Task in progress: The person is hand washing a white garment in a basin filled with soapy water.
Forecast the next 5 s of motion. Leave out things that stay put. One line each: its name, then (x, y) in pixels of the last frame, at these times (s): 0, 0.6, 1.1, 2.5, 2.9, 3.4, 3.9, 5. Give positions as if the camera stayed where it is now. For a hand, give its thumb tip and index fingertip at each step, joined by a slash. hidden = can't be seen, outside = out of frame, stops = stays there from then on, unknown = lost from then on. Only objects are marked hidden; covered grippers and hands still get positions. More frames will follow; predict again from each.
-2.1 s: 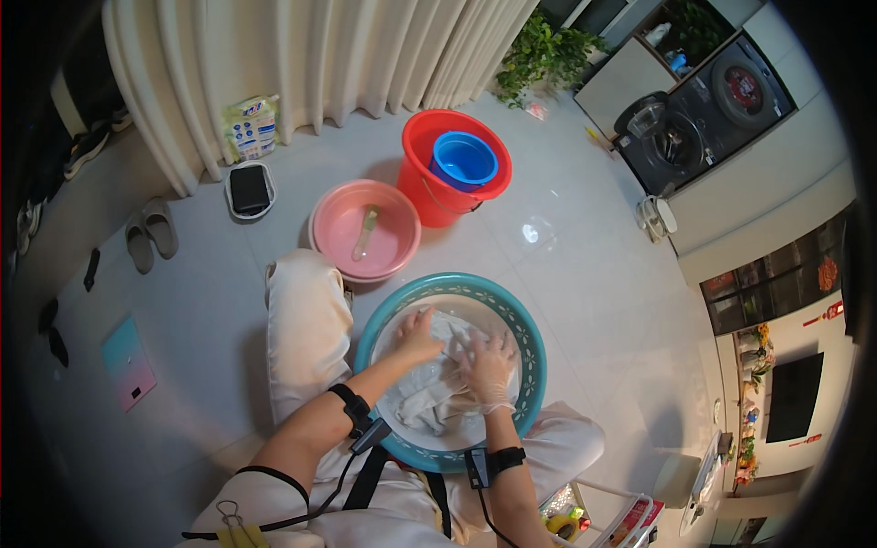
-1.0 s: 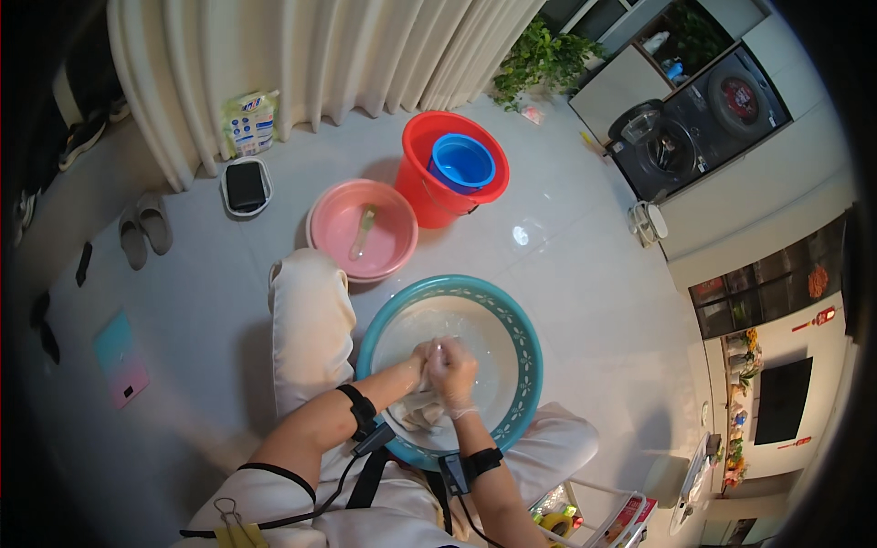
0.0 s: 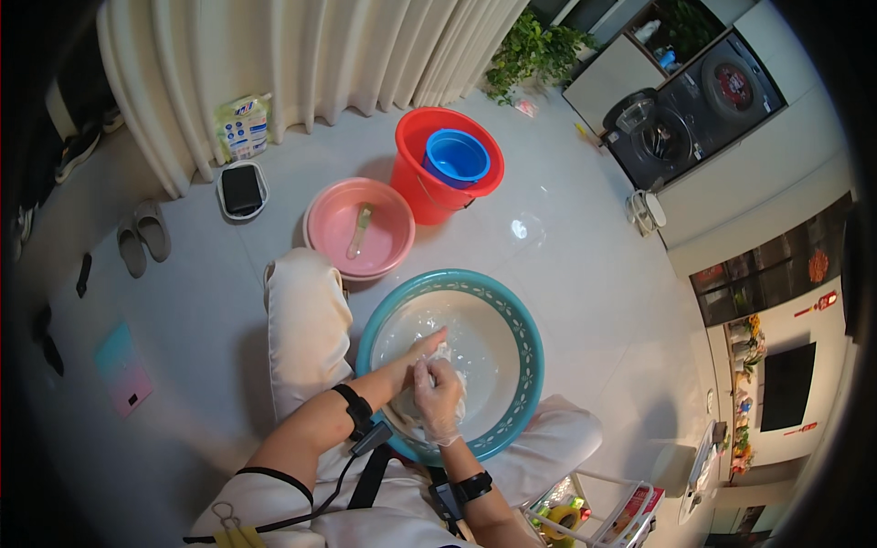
white garment: (425, 390) (440, 380) (453, 377) (457, 394) (467, 383) (421, 367) (432, 373) (422, 388)
left hand: (442, 325)/(446, 344) (457, 352)/(459, 335) (435, 361)/(452, 329) (465, 396)/(446, 374) (410, 343)/(418, 337) (412, 321)/(401, 306) (418, 321)/(431, 334) (421, 331)/(427, 341)
right hand: (422, 364)/(423, 366) (481, 357)/(475, 353) (485, 370)/(478, 356) (457, 413)/(446, 392) (508, 402)/(490, 380) (442, 361)/(462, 335) (413, 380)/(417, 369) (421, 376)/(424, 371)

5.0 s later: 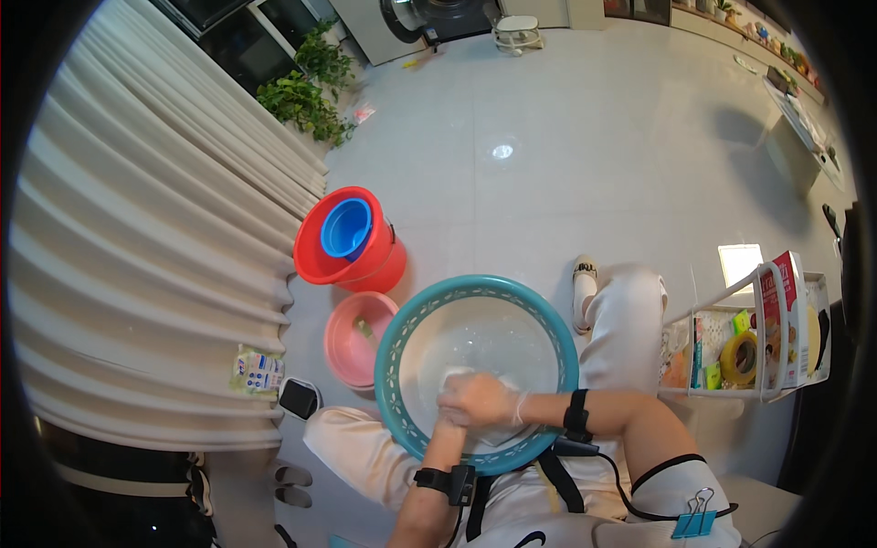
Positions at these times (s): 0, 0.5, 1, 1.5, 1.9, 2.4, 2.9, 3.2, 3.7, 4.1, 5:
white garment: (482, 404) (479, 384) (468, 386) (477, 384) (472, 403) (479, 397) (475, 389) (467, 379) (467, 375) (474, 395) (477, 405)
left hand: (449, 363)/(465, 361) (434, 361)/(432, 357) (445, 364)/(465, 361) (434, 366)/(438, 359) (443, 378)/(448, 377) (437, 364)/(454, 358) (442, 366)/(433, 368) (441, 371)/(452, 368) (426, 366)/(423, 355) (459, 388)/(461, 362) (476, 406)/(472, 375)
right hand: (448, 412)/(450, 404) (481, 346)/(483, 329) (452, 417)/(449, 408) (477, 348)/(479, 334) (457, 410)/(447, 396) (457, 372)/(458, 361) (478, 377)/(471, 352) (451, 413)/(441, 393) (484, 366)/(490, 337) (477, 381)/(466, 353) (472, 405)/(466, 386)

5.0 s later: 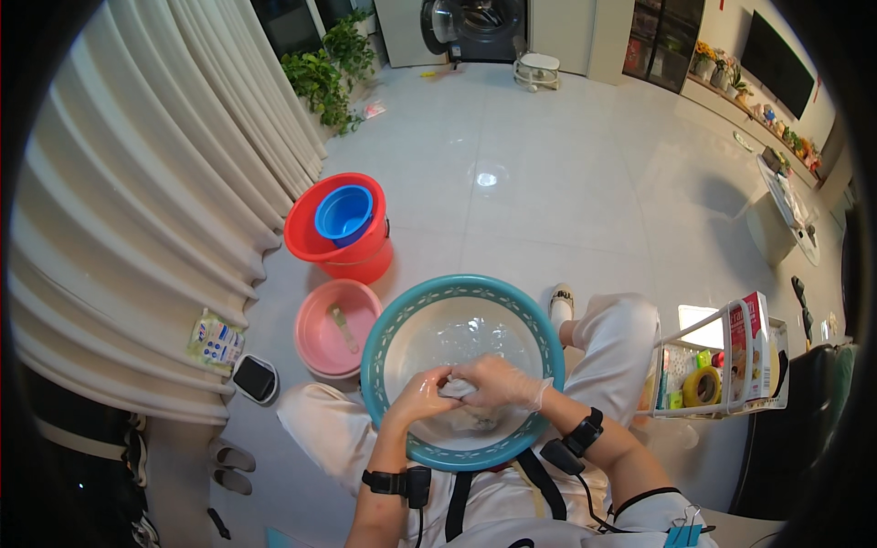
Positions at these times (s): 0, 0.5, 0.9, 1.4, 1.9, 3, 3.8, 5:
white garment: (463, 400) (469, 389) (456, 378) (463, 385) (455, 383) (464, 373) (457, 394) (447, 390)
left hand: (461, 402)/(459, 371) (451, 388)/(451, 366) (440, 355)/(421, 344) (428, 356)/(451, 360) (421, 347)/(417, 335) (425, 371)/(418, 348) (439, 357)/(437, 345) (420, 357)/(424, 353)
right hand: (461, 398)/(455, 380) (499, 372)/(492, 355) (466, 358)/(469, 328) (425, 397)/(426, 387) (467, 374)/(470, 376) (491, 325)/(494, 314) (470, 388)/(450, 357) (424, 390)/(425, 375)

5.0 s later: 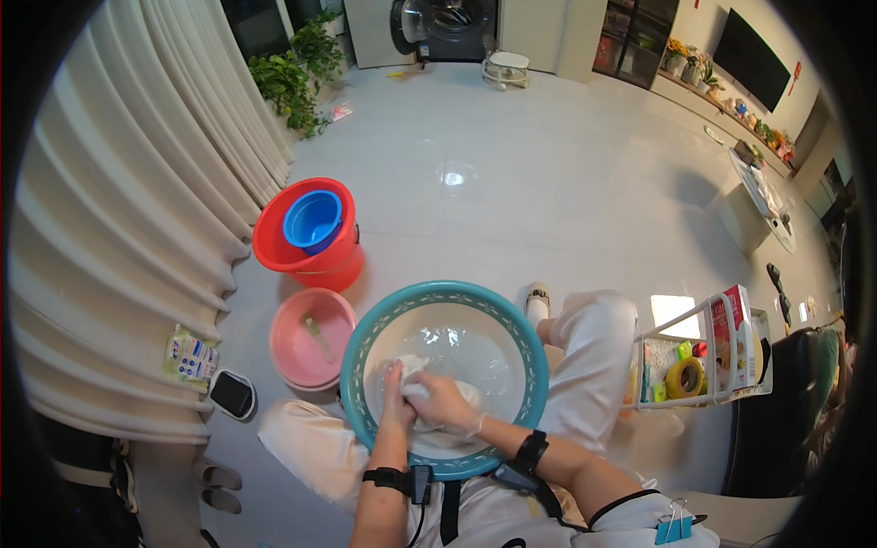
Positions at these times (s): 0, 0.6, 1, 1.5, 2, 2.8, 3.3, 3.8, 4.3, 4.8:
white garment: (433, 396) (446, 390) (441, 397) (446, 418) (450, 384) (437, 386) (444, 387) (427, 388) (448, 378) (432, 388)
left hand: (404, 363)/(406, 359) (411, 358)/(417, 354) (409, 357)/(406, 359) (422, 363)/(439, 365) (414, 366)/(396, 355) (420, 364)/(439, 365) (418, 366)/(408, 360) (407, 368)/(429, 366) (421, 364)/(412, 357) (411, 359)/(424, 360)
right hand: (411, 397)/(411, 382) (448, 338)/(455, 340) (437, 381)/(438, 366) (423, 382)/(427, 382) (465, 357)/(468, 342) (422, 398)/(426, 385) (467, 352)/(472, 340) (410, 401)/(413, 389) (463, 346)/(468, 339) (417, 400)/(423, 388)

